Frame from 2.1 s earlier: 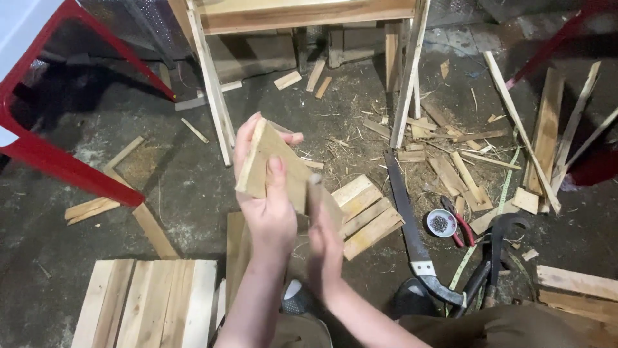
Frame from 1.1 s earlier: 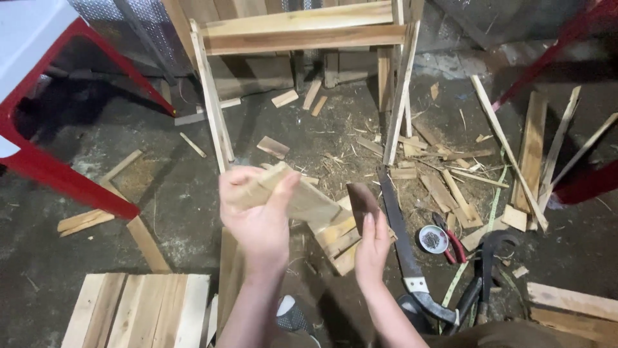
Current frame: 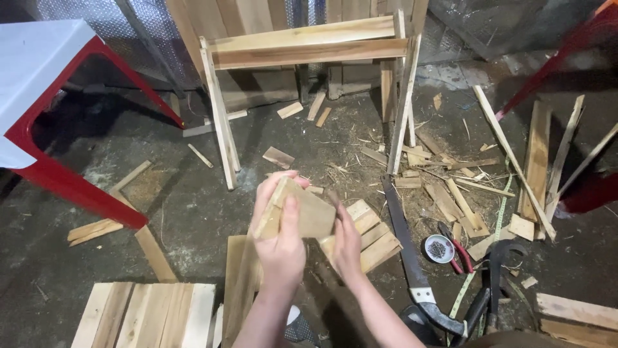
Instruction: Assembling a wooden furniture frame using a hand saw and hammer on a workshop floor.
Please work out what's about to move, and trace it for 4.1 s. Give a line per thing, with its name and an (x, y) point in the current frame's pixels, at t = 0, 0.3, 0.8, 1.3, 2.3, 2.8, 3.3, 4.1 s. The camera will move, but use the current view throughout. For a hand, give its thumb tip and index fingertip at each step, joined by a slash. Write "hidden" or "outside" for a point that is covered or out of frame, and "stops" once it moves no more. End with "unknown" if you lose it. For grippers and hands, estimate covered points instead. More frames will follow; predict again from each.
light wooden plank: (301, 211) (299, 211) (302, 217) (313, 221) (322, 237) (296, 240) (297, 228) (296, 234)
piece of sandpaper: (333, 200) (337, 205) (322, 222) (329, 226) (341, 232) (332, 241) (333, 238) (334, 233)
left hand: (291, 195)/(296, 175) (298, 197)/(299, 172) (303, 206)/(303, 180) (324, 216)/(323, 190) (313, 252)/(292, 204) (293, 226)/(271, 209) (326, 214)/(264, 193) (310, 209)/(246, 194)
right hand: (338, 222)/(338, 197) (335, 229)/(340, 206) (321, 258)/(320, 227) (328, 233)/(322, 199) (341, 250)/(338, 223) (332, 267)/(332, 236) (323, 253)/(332, 220) (334, 247)/(331, 225)

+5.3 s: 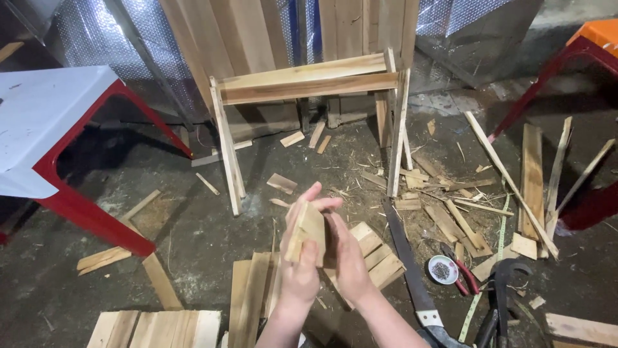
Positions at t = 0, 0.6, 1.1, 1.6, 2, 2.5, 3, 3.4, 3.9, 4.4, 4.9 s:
light wooden plank: (309, 232) (315, 239) (320, 242) (317, 245) (323, 242) (319, 235) (320, 239) (300, 241) (287, 234) (297, 240) (287, 242)
piece of sandpaper: (329, 237) (339, 232) (342, 238) (346, 244) (346, 249) (341, 238) (342, 235) (335, 240) (317, 238) (342, 246) (331, 252)
left hand: (312, 241)/(334, 207) (309, 243)/(327, 210) (326, 252)/(346, 228) (314, 246)/(337, 229) (330, 242)/(340, 214) (331, 234)/(331, 209) (333, 242)/(331, 214) (299, 225)/(296, 214) (300, 229)/(294, 212) (294, 240)/(292, 216) (277, 238)/(276, 213)
right hand: (339, 235)/(315, 208) (348, 241)/(331, 240) (348, 237)/(321, 220) (351, 244)/(331, 234) (352, 240)/(337, 231) (346, 244)/(339, 223) (345, 243)/(332, 220) (334, 244)/(329, 232) (323, 251)/(311, 224) (339, 245)/(332, 232) (333, 268)/(329, 250)

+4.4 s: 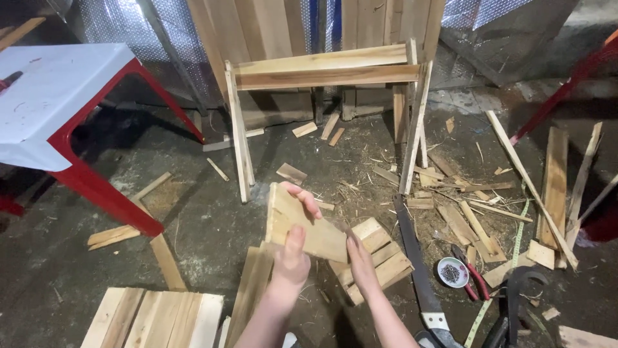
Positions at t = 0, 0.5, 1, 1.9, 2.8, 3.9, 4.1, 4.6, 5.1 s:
piece of sandpaper: (350, 240) (338, 245) (350, 246) (361, 232) (339, 228) (356, 253) (355, 250) (340, 243) (323, 238)
left hand: (301, 226)/(301, 201) (283, 223)/(284, 198) (306, 229)/(272, 180) (295, 203)/(305, 183) (281, 213)/(293, 199) (265, 203)/(265, 193) (265, 202)/(265, 192) (265, 204)/(263, 194) (275, 204)/(270, 191)
right hand: (347, 238)/(341, 225) (339, 262)/(336, 242) (340, 256)/(343, 230) (362, 239)/(356, 224) (338, 240)/(335, 223) (359, 263)/(354, 246) (355, 261)/(351, 243) (339, 267)/(342, 242) (328, 260)/(325, 235)

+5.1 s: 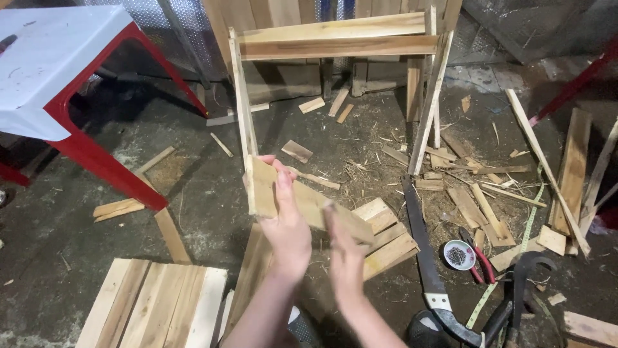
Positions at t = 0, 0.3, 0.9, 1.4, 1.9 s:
light wooden plank: (304, 203) (302, 203) (303, 207) (326, 197) (320, 201)
piece of sandpaper: (329, 215) (348, 223) (343, 219) (363, 210) (372, 210)
left hand: (280, 175)/(274, 161) (279, 175)/(272, 160) (311, 223)/(282, 182) (343, 194)/(317, 186) (314, 183)/(311, 197)
right hand: (334, 237)/(331, 212) (345, 247)/(347, 218) (347, 237)/(346, 214) (357, 231)/(367, 204) (369, 222)/(370, 199)

